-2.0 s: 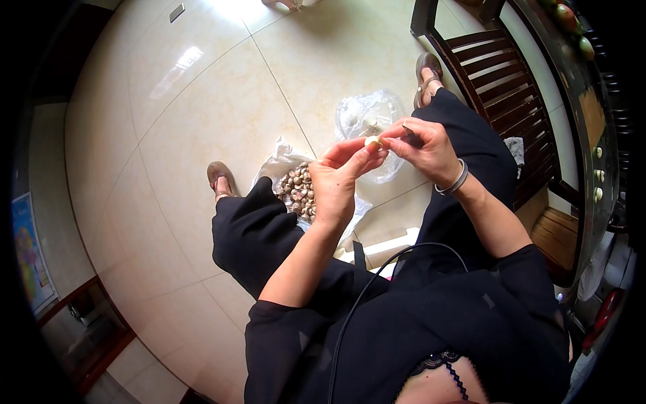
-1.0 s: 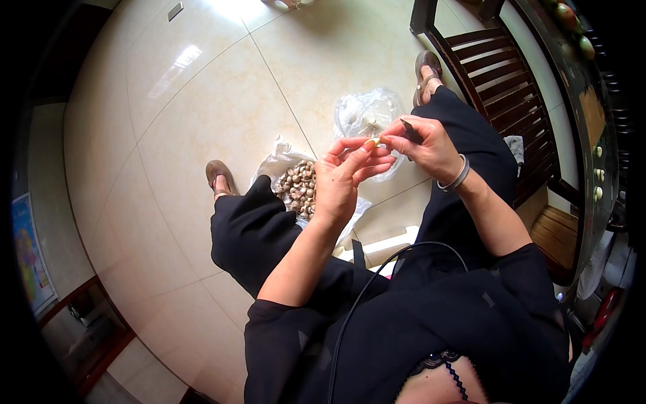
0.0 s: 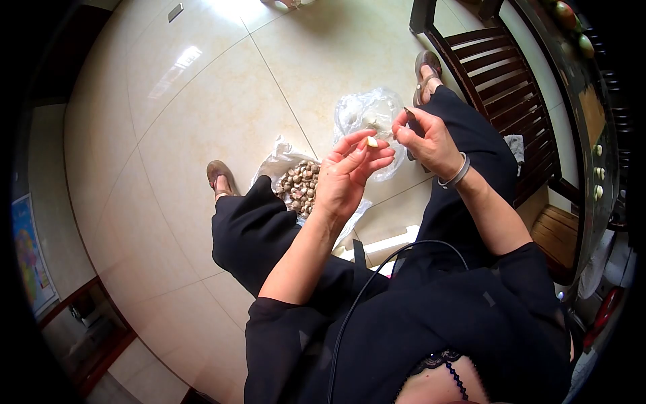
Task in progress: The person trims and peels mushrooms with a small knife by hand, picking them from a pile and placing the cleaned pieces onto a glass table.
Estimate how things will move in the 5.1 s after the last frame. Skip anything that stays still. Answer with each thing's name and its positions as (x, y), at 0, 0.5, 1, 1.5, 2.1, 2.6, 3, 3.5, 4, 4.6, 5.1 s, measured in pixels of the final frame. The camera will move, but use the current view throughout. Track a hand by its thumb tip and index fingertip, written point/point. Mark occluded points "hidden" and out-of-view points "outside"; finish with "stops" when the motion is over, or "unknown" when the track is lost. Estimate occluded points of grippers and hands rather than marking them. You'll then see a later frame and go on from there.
small black knife: (415, 125) (414, 130) (413, 132) (414, 129) (409, 134) (409, 133) (412, 127) (404, 136) (407, 134) (409, 134) (413, 126)
right hand: (395, 131)/(398, 133) (388, 137)/(386, 128) (389, 140)/(387, 134) (388, 137)/(390, 131) (387, 140)/(386, 135) (386, 143)/(387, 139) (389, 132)/(396, 131) (382, 142)/(383, 135) (385, 141)/(380, 135) (388, 141)/(387, 137) (386, 128)/(392, 126)

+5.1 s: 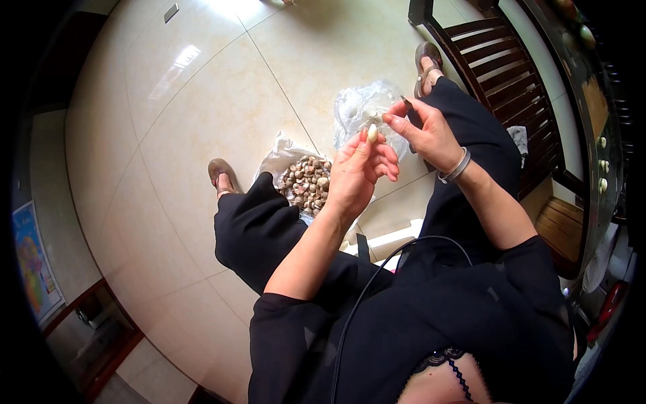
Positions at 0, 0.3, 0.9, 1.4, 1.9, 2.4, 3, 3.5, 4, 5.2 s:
small pale garlic clove: (372, 132) (375, 131) (371, 135) (373, 136) (370, 135) (372, 136) (373, 139) (358, 132) (352, 131) (386, 173)
small black knife: (414, 118) (407, 123) (407, 123) (410, 122) (408, 122) (409, 122) (405, 128) (379, 130) (373, 135) (381, 165)
left hand: (366, 135)/(384, 138) (369, 135)/(385, 140) (363, 132)/(378, 142) (364, 133)/(380, 142) (362, 132)/(379, 142) (360, 132)/(381, 141) (362, 133)/(380, 145) (347, 130)/(366, 141) (343, 131)/(361, 140) (377, 172)/(383, 180)
right hand: (386, 121)/(392, 118) (380, 136)/(387, 133) (381, 133)/(380, 131) (383, 137)/(381, 133) (382, 136)/(379, 132) (383, 138)/(382, 131) (383, 137)/(380, 128) (381, 141)/(374, 124) (377, 141)/(374, 131) (391, 102)/(383, 109)

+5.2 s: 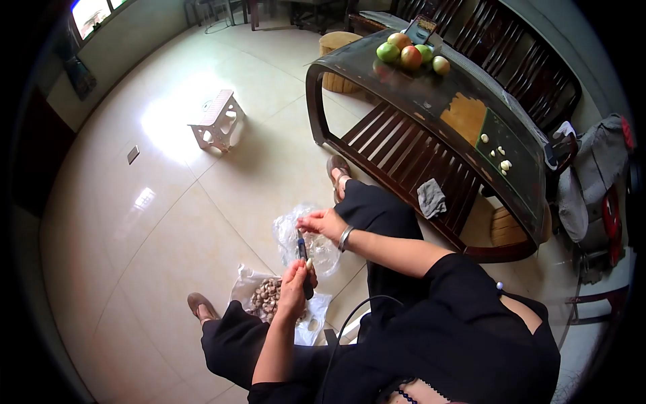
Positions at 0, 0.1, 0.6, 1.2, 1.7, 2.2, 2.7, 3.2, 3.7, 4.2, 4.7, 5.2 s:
small pale garlic clove: (309, 265) (307, 270) (278, 273) (277, 259) (275, 259) (272, 261) (274, 261) (273, 262) (269, 259) (269, 259) (272, 259) (274, 259)
small black knife: (304, 261) (302, 267) (282, 279) (292, 217) (293, 244) (291, 244) (293, 245) (293, 245) (291, 242) (290, 244) (292, 244) (295, 237)
left hand: (302, 265)/(310, 270) (299, 270)/(307, 275) (273, 274)/(285, 273) (268, 262)/(281, 259) (272, 264)/(271, 253) (273, 269)/(269, 259) (269, 271)/(269, 259) (270, 269)/(270, 258) (266, 268)/(265, 257) (270, 269)/(264, 257) (272, 269)/(268, 260) (269, 267)/(270, 258)
right hand: (300, 218)/(298, 225) (303, 215)/(303, 222) (288, 249)/(284, 258) (281, 230)/(279, 230) (277, 250)/(278, 253) (278, 252)/(276, 255) (279, 253)/(277, 255) (279, 254)/(277, 256) (278, 253)/(274, 252) (277, 259)/(275, 258) (280, 260)/(279, 259) (283, 254)/(283, 253)

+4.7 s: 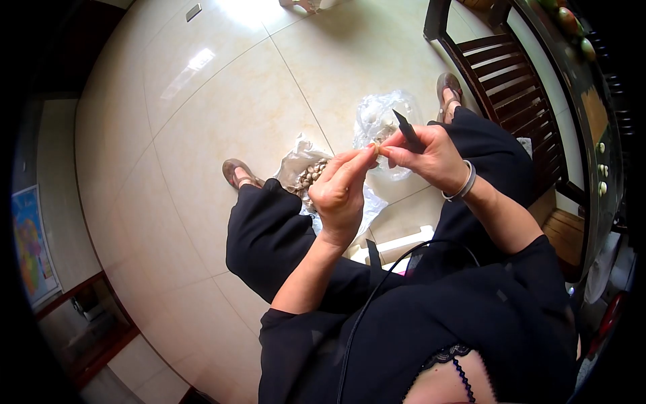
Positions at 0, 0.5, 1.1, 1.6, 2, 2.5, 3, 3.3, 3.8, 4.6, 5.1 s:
small black knife: (411, 136) (418, 129) (421, 135) (422, 135) (423, 135) (418, 135) (414, 138) (416, 138) (420, 126) (599, 111) (607, 170)
left hand: (371, 161)/(373, 146) (368, 157)/(371, 144) (367, 157)/(375, 144) (365, 157)/(375, 145) (371, 159)/(379, 145) (367, 156)/(373, 144) (371, 157)/(372, 142) (373, 157)/(373, 142) (359, 154)/(367, 141) (358, 145)/(361, 147) (362, 142)/(366, 148)
right hand: (388, 152)/(383, 150) (393, 145)/(392, 143) (395, 147)/(387, 144) (395, 144)/(388, 144) (398, 142)/(389, 143) (394, 142)/(384, 143) (389, 148)/(388, 140) (392, 146)/(395, 142) (398, 134)/(398, 125) (590, 100)/(586, 94) (605, 167)/(606, 168)

